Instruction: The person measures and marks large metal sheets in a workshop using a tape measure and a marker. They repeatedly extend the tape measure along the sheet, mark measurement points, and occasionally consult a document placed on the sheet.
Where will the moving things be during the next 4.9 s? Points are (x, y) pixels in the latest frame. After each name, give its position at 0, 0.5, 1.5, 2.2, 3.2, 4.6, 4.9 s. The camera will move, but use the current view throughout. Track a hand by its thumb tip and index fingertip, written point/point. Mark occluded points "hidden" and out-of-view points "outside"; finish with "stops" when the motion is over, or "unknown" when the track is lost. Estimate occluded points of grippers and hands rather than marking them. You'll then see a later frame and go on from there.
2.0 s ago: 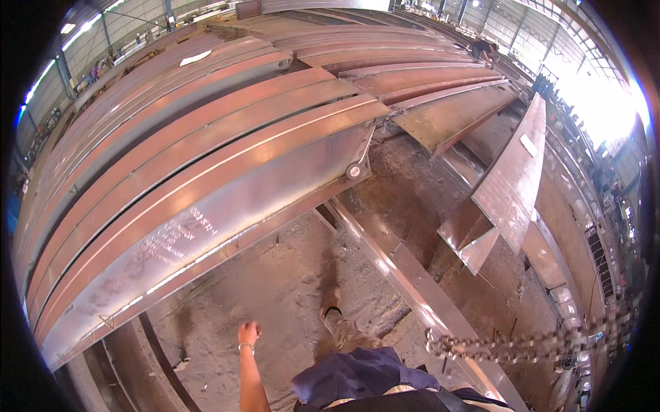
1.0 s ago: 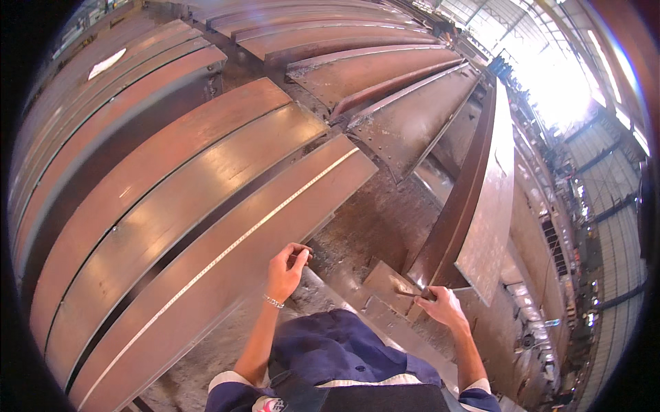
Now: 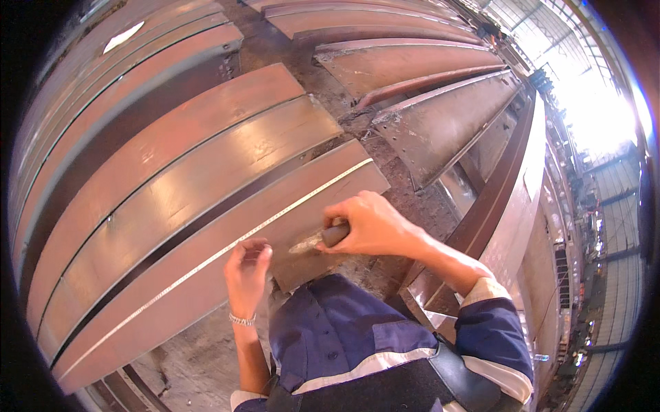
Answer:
steel plate with T-handle: (307, 250) (326, 244) (335, 239) stops
long white measuring tape: (206, 264) (206, 264) (190, 264) (191, 264) (192, 266) (208, 260) (203, 261)
left hand: (269, 249)/(264, 241) (330, 240)/(301, 213) (310, 213)/(307, 208) (312, 209)/(304, 205) (308, 214)/(303, 209) stops
right hand: (321, 248)/(335, 227) (321, 238)/(319, 211) (361, 160)/(356, 176) (361, 159)/(358, 159) (348, 160)/(346, 164) (360, 164)/(363, 165) (359, 162)/(357, 165)

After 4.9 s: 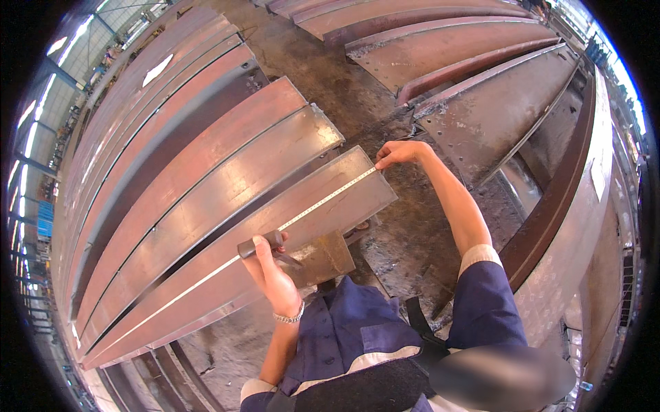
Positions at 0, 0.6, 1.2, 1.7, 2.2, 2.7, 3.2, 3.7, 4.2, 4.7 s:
steel plate with T-handle: (308, 259) (337, 223) (361, 180) (367, 183) (360, 180) stops
long white measuring tape: (227, 265) (220, 266) (229, 257) (240, 250) (224, 263) (216, 271) stops
left hand: (255, 241)/(263, 236) (281, 154)/(304, 181) (313, 112)/(332, 128) (331, 116)/(348, 132) (294, 142)/(303, 142) (313, 227)/(291, 213) (328, 226)/(305, 210) (269, 263)/(254, 260) (298, 372)/(302, 373) (315, 388)/(317, 384)
right hand: (375, 169)/(378, 171) (368, 169)/(373, 171) (364, 169)/(369, 173) (364, 171)/(368, 174) (375, 163)/(376, 165) (391, 137)/(386, 138) (409, 172)/(405, 170) (353, 222)/(350, 220) (275, 277)/(271, 273) (242, 279)/(224, 251)

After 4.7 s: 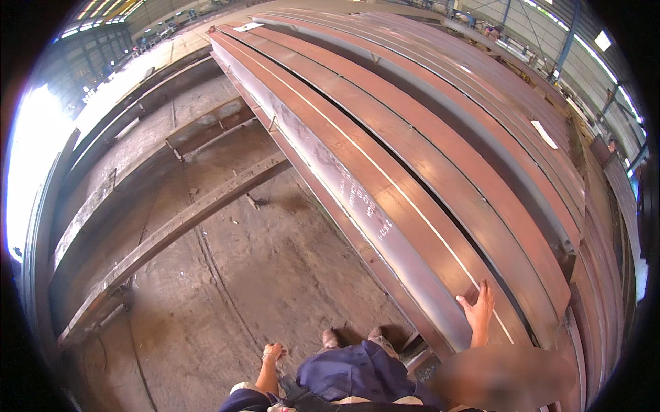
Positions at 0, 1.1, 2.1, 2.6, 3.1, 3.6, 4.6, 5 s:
left hand: (278, 344)/(283, 345) (313, 311)/(311, 314) (280, 287)/(283, 291) (238, 322)/(243, 324) (247, 309)/(253, 312) (216, 242)/(220, 246) (214, 230)/(220, 231) (209, 214)/(211, 216)
right hand: (458, 299)/(484, 281) (444, 295)/(464, 282) (410, 268)/(416, 269) (326, 256)/(329, 256) (283, 198)/(286, 198) (283, 172)/(286, 175) (290, 157)/(295, 157) (268, 161)/(273, 164)

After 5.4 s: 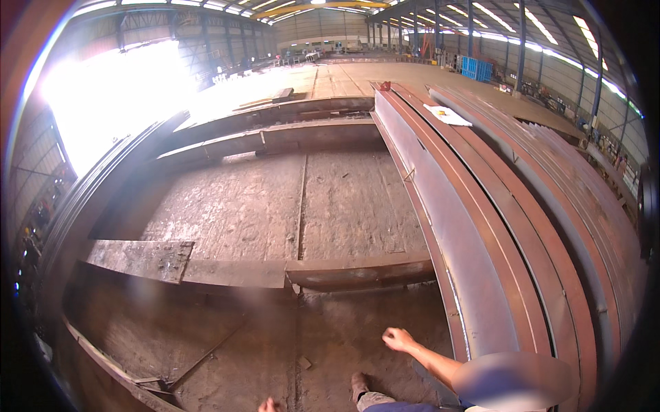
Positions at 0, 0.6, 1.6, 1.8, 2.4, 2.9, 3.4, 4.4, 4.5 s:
left hand: (273, 396)/(278, 401) (374, 301)/(387, 294) (280, 185)/(286, 188) (251, 234)/(254, 239) (269, 218)/(270, 224) (301, 200)/(303, 204) (295, 165)/(297, 168) (333, 124)/(334, 126) (334, 122)/(335, 123)
right hand: (383, 339)/(385, 337) (394, 344)/(396, 343) (370, 299)/(370, 297) (362, 297)/(363, 296) (359, 200)/(361, 204) (378, 203)/(381, 207) (361, 161)/(364, 165) (404, 97)/(405, 97) (406, 96)/(407, 97)

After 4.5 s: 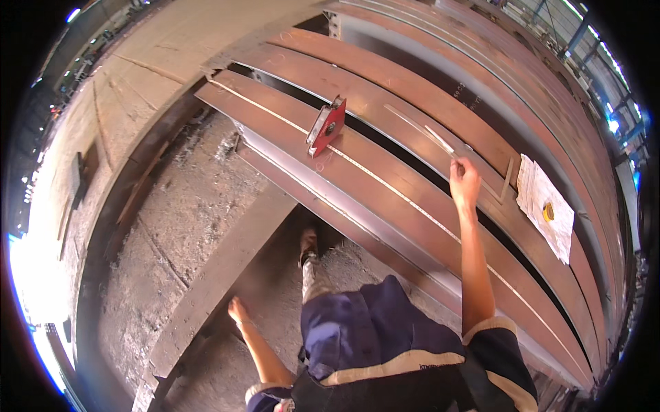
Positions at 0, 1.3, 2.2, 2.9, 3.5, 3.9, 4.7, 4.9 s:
long white measuring tape: (412, 204) (316, 167) (365, 220) (434, 295) stops
white chalk marker: (439, 139) (441, 144) (454, 190) (417, 266) (366, 376) (418, 365) (505, 306) (528, 277)
left hand: (236, 298)/(241, 298) (225, 97)/(216, 99) (216, 94)/(210, 94) (254, 62)/(251, 59) (337, 128)/(331, 126) (395, 194)/(392, 190) (387, 194)/(386, 189) (383, 191)/(378, 184)
right hand: (453, 164)/(454, 164) (446, 147)/(450, 147) (466, 190)/(484, 185) (425, 264)/(430, 264) (372, 369)/(372, 372) (422, 362)/(420, 363) (508, 297)/(508, 302) (526, 270)/(531, 272)

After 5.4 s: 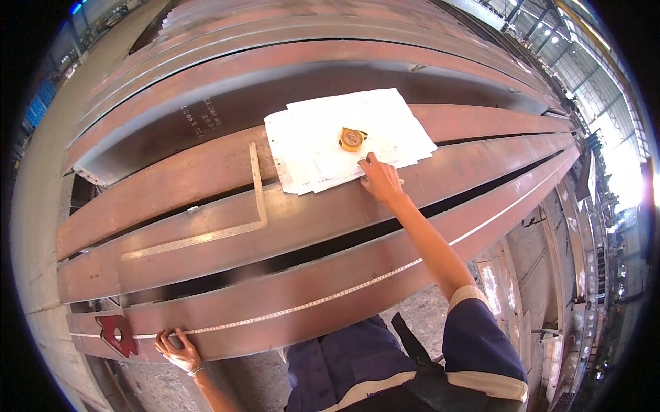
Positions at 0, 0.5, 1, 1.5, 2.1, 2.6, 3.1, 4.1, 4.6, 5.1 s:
white chalk marker: hidden hidden hidden hidden hidden (372, 216) hidden hidden hidden (239, 332)
stack of white papers: (349, 139) (349, 138) (351, 159) (351, 175) (351, 174) (341, 171) stops
small yellow tape measure: (352, 139) (352, 139) (350, 161) (352, 179) (350, 171) stops
left hand: (175, 329)/(167, 332) (174, 329)/(168, 332) (172, 329)/(167, 332) (170, 328)/(164, 332) (170, 329)/(162, 332) (179, 328)/(171, 330) (172, 329)/(167, 331) (174, 332)/(167, 334) (153, 370)/(160, 370) (136, 359)/(140, 349)
right hand: (364, 179)/(363, 167) (357, 180)/(359, 173) (349, 208)/(352, 202) (351, 230)/(353, 222) (356, 228)/(346, 214) (361, 216)/(366, 205) (345, 252)/(360, 250) (387, 248)/(407, 241) (335, 274)/(344, 275) (238, 332)/(241, 329)

